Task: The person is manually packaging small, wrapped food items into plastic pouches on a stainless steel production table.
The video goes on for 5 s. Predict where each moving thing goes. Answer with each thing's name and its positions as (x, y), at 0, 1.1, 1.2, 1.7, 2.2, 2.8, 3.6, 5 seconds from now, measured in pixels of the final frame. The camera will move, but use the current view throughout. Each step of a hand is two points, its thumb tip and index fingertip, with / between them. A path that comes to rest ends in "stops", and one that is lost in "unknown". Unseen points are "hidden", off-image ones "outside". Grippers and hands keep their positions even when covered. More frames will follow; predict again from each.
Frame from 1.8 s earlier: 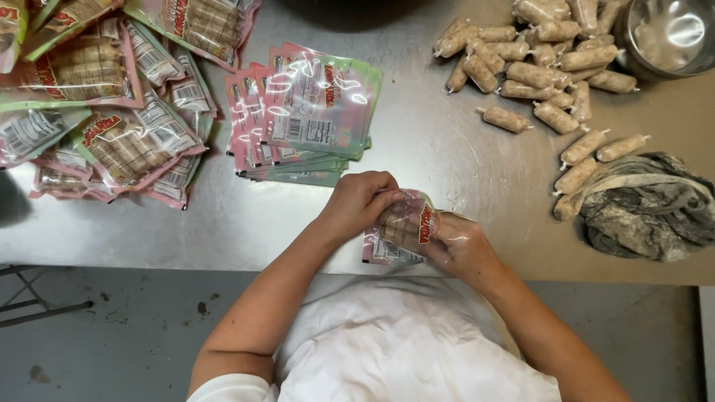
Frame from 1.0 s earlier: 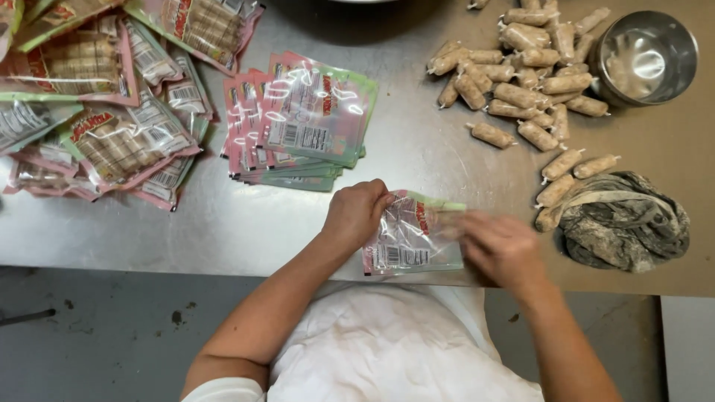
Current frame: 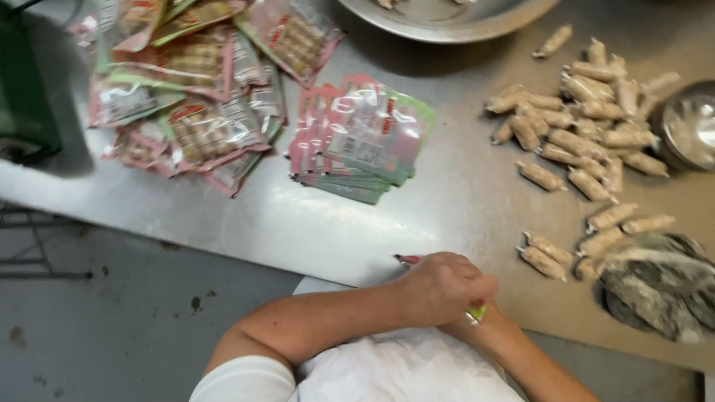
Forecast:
pink and green plastic pouch: (441, 285) (441, 251) (444, 249) (427, 267) (425, 259) (424, 255) (427, 259) (404, 267)
pair of small wrapped sausages: (545, 256) (494, 257) (485, 257) (439, 256) hidden hidden hidden hidden
pair of small wrapped sausages: hidden hidden hidden hidden (537, 123) (509, 260) (417, 249) (400, 270)
left hand: (492, 296)/(483, 295) (507, 260)/(509, 252) (504, 266)/(503, 263) (430, 221)/(421, 223) (415, 216)/(409, 223) (416, 214)/(413, 216) (417, 222)/(408, 222) (381, 224)/(378, 226)
right hand: (415, 314)/(422, 296) (471, 266)/(475, 246) (454, 273)/(452, 247) (442, 288)/(430, 282) (519, 132)/(522, 132) (515, 270)/(521, 239) (476, 221)/(480, 194) (399, 248)/(381, 213)

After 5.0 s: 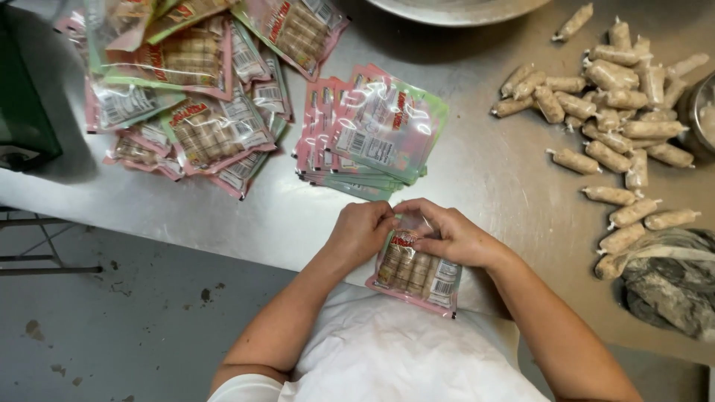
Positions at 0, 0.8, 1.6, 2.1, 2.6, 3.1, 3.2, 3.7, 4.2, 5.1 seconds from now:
pink and green plastic pouch: (418, 262) (263, 35) stops
pink and green plastic pouch: (391, 125) (397, 121) (444, 225) (439, 224) (445, 225) (445, 246) (434, 249) (448, 264) (456, 246) (446, 247)
pair of small wrapped sausages: (520, 92) (521, 91) (553, 214) (515, 248) (485, 271) (455, 248) (438, 248) (438, 272) (443, 250) (434, 254)
small wrapped sausage: hidden hidden (623, 210) (623, 210) (623, 210) (623, 210) (623, 210) (623, 210) (627, 182) (493, 226)
small wrapped sausage: (610, 195) (610, 195) (610, 195) (610, 195) (610, 195) (610, 195) (610, 195) (610, 195) (579, 177) (446, 222)
left hand: (395, 220)/(392, 223) (414, 156)/(405, 148) (469, 280)/(462, 266) (462, 259)/(454, 257) (473, 260)/(466, 263) (454, 221)/(461, 209) (449, 209)/(446, 204) (425, 220)/(421, 223) (430, 208)/(426, 208) (433, 208)/(422, 215)
right hand: (415, 246)/(395, 210) (535, 101)/(524, 95) (544, 227)/(554, 194) (509, 264)/(510, 224) (492, 276)/(506, 255) (450, 271)/(454, 252) (447, 269)/(447, 250) (490, 273)/(489, 228) (561, 203)/(571, 183) (500, 207)/(488, 188)

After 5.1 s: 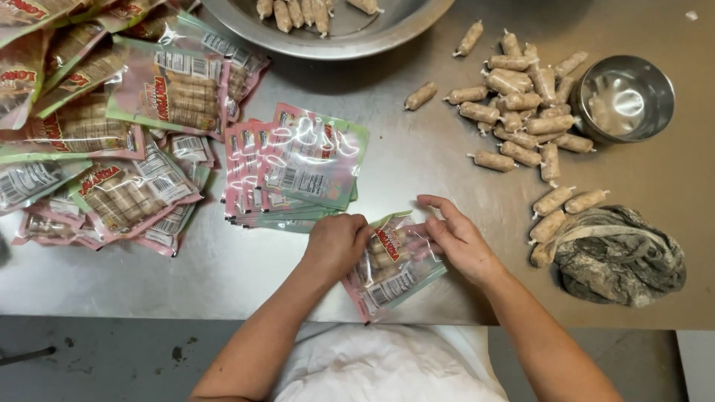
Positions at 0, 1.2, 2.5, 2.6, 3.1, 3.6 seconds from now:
pink and green plastic pouch: (391, 264) (403, 278) (391, 294) (393, 292) (174, 56) (145, 92)
pair of small wrapped sausages: (380, 274) (392, 298) (381, 312) (382, 308) hidden hidden
small wrapped sausage: (493, 161) (477, 220) (386, 276) hidden hidden hidden
left hand: (370, 228)/(362, 236) (374, 260)/(370, 264) (366, 252)/(371, 259) (374, 245)/(363, 260) (92, 74)/(111, 83) (341, 173)/(333, 167)
right hand: (429, 217)/(418, 200) (483, 228)/(469, 216) (392, 289)/(369, 249) (391, 290)/(381, 240) (459, 229)/(456, 215) (410, 134)/(409, 134)

